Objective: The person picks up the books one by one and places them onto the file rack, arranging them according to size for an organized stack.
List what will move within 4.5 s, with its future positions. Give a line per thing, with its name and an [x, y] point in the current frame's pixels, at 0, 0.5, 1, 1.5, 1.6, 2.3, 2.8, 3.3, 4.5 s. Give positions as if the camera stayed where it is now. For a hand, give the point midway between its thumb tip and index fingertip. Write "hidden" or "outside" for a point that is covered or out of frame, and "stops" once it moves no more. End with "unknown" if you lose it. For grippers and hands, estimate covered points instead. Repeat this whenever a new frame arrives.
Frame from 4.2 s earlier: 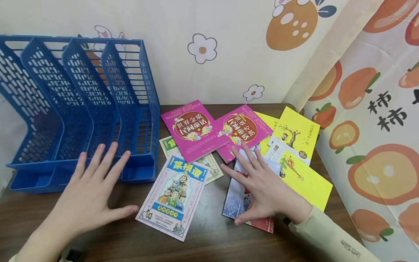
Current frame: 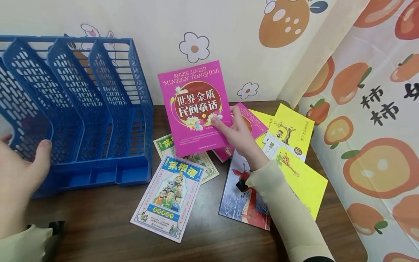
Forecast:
magenta folk tale book: [196, 108] [190, 107] [182, 113] [174, 118] [171, 119] [167, 124] [164, 123] [149, 116] outside
left hand: [18, 138] [96, 113] [148, 119] [156, 125] [156, 124] [152, 123] [148, 122] [131, 113] outside
right hand: [217, 114] [212, 117] [207, 122] [202, 126] [201, 126] [194, 128] [191, 129] [199, 125] [207, 123]

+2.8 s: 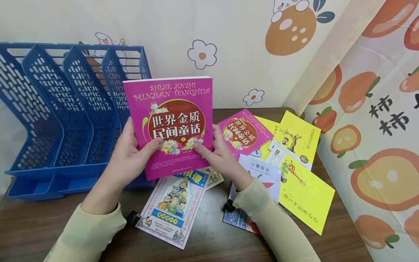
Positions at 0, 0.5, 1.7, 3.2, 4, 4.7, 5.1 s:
magenta folk tale book: [172, 128] [157, 120] [15, 82] [43, 98] [64, 115] [60, 114] [58, 114]
left hand: [156, 126] [140, 118] outside [30, 104] [65, 112] [55, 111] [47, 112]
right hand: [197, 134] [206, 130] [213, 129] [217, 126] stops

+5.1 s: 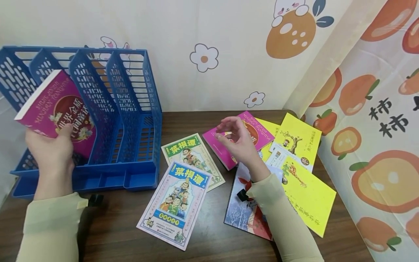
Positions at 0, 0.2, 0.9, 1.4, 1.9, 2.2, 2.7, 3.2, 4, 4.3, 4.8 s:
magenta folk tale book: [240, 138] [240, 138] [240, 138] [240, 138] [240, 138] [240, 138] [239, 138] [239, 139] [243, 129] [251, 118] [260, 110]
right hand: [219, 128] [220, 128] [220, 128] [225, 128] [251, 124] [258, 126] [256, 138] [256, 140] [263, 119] [273, 104] [302, 91]

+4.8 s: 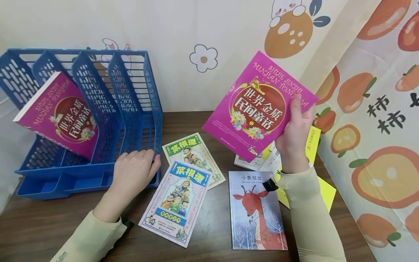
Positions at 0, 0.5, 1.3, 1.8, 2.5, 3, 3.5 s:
magenta folk tale book: [257, 108] [231, 124] [213, 135] [208, 139] [204, 141] [199, 141] [187, 132]
left hand: [151, 163] [154, 163] [162, 133] [186, 138] [188, 141] [184, 141] [169, 131]
right hand: [300, 89] [264, 98] [243, 107] [236, 112] [230, 115] [226, 115] [220, 118]

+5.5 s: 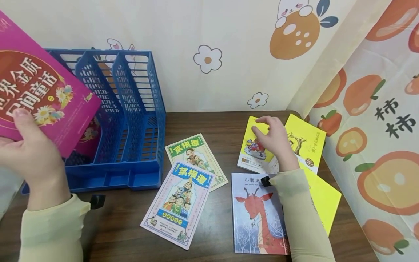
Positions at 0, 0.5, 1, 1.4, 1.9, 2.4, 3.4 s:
magenta folk tale book: hidden hidden [34, 97] [60, 100] [77, 112] [77, 115] hidden
right hand: [256, 125] [286, 127] [295, 136] stops

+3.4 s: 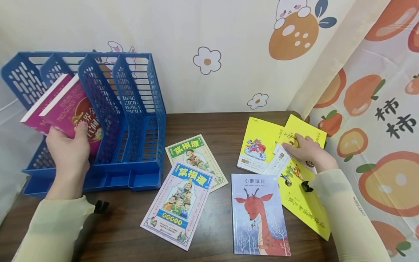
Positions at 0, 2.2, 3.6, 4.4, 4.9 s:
yellow book with tree and swing cover: [301, 144] [302, 143] [305, 120] [290, 111] [246, 108]
right hand: [293, 139] [308, 148] [329, 108] [315, 99] [271, 99]

